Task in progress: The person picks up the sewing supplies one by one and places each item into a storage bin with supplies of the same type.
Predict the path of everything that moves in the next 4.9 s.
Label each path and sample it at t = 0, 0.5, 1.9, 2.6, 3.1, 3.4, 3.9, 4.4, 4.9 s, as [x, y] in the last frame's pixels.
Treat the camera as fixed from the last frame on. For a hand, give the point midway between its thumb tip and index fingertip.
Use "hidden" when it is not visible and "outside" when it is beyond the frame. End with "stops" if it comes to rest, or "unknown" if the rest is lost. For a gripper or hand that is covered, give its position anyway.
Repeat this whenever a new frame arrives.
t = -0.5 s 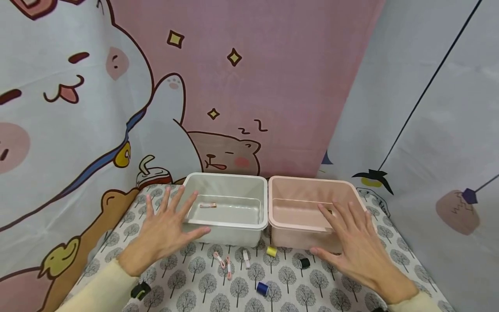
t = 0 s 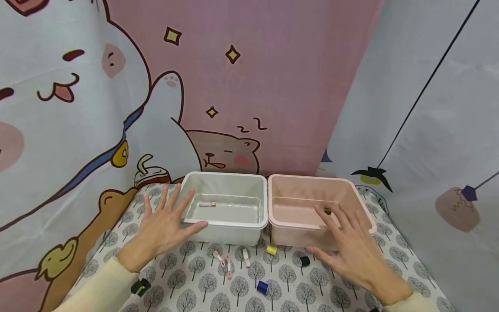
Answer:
black thread spool: [305, 261] [305, 261] [305, 261] [306, 263] [305, 262] [305, 259] [306, 255] [308, 251] [310, 241]
right hand: [317, 228] [312, 234] [304, 264] [305, 265] [305, 264] [305, 262] [305, 258] [309, 255] [308, 243]

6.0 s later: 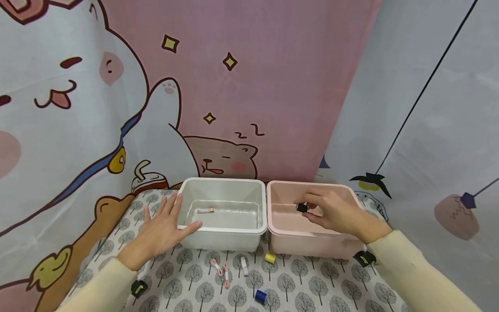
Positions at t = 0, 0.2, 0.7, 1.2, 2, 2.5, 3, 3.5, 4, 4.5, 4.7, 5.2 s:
black thread spool: [302, 207] [299, 202] [294, 191] [288, 191] [289, 216] stops
right hand: [304, 210] [302, 204] [297, 193] [292, 192] [293, 186] [293, 195] [287, 216] [278, 237] [270, 258] [267, 274] [265, 278] [262, 292]

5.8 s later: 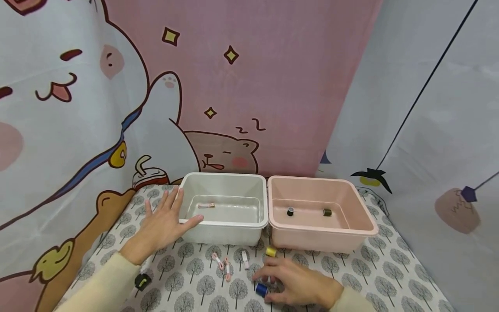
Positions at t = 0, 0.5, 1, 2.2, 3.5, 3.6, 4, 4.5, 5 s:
blue thread spool: [262, 289] [260, 289] [261, 288] [278, 251] [307, 186] [307, 185] [312, 222] stops
right hand: [263, 291] [264, 293] [264, 292] [281, 252] [310, 188] [311, 188] [314, 190] [305, 198] [288, 220]

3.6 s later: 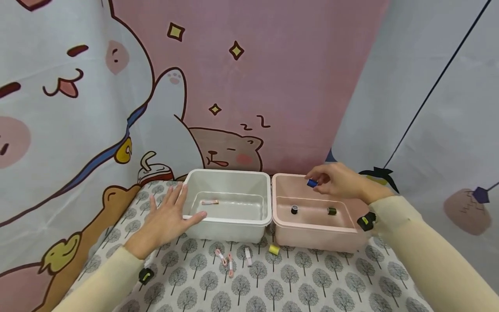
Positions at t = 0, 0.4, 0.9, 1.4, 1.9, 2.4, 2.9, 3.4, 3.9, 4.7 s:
blue thread spool: [312, 183] [318, 222] stops
right hand: [316, 186] [318, 188] [310, 196] [292, 218] [273, 246] [258, 259] [251, 263] [249, 265] [250, 266] [252, 268]

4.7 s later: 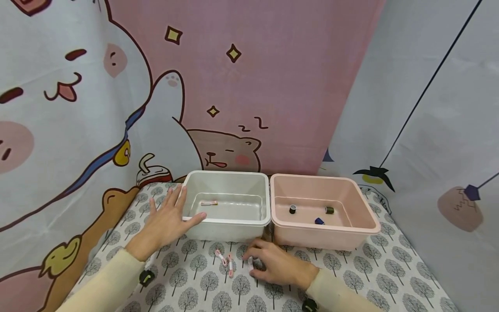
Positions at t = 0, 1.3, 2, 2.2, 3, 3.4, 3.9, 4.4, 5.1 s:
white and pale pink sewing clip: [249, 259] [248, 261] [245, 254] [244, 251] [245, 233] [246, 225] [247, 211] [244, 197] [235, 179]
right hand: [251, 268] [251, 267] [248, 263] [248, 259] [248, 239] [249, 229] [250, 216] [247, 200] [236, 181]

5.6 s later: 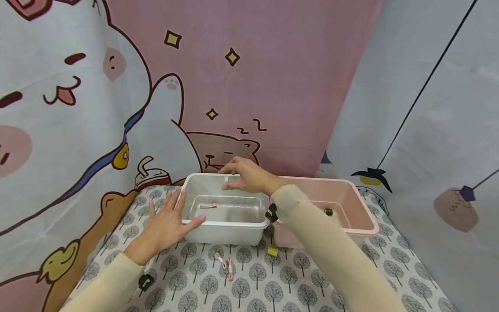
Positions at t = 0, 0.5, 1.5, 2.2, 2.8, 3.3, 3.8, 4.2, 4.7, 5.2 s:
white and pale pink sewing clip: [226, 180] [234, 210] stops
pink-tipped white sewing clip: [230, 269] [230, 269] [230, 269] [230, 269] [230, 269] [230, 269] [231, 275] [232, 280] [231, 278] [231, 267]
right hand: [226, 181] [232, 189] [234, 231] [233, 265] [231, 281] [230, 282] [232, 283] [232, 287] [231, 286] [232, 273]

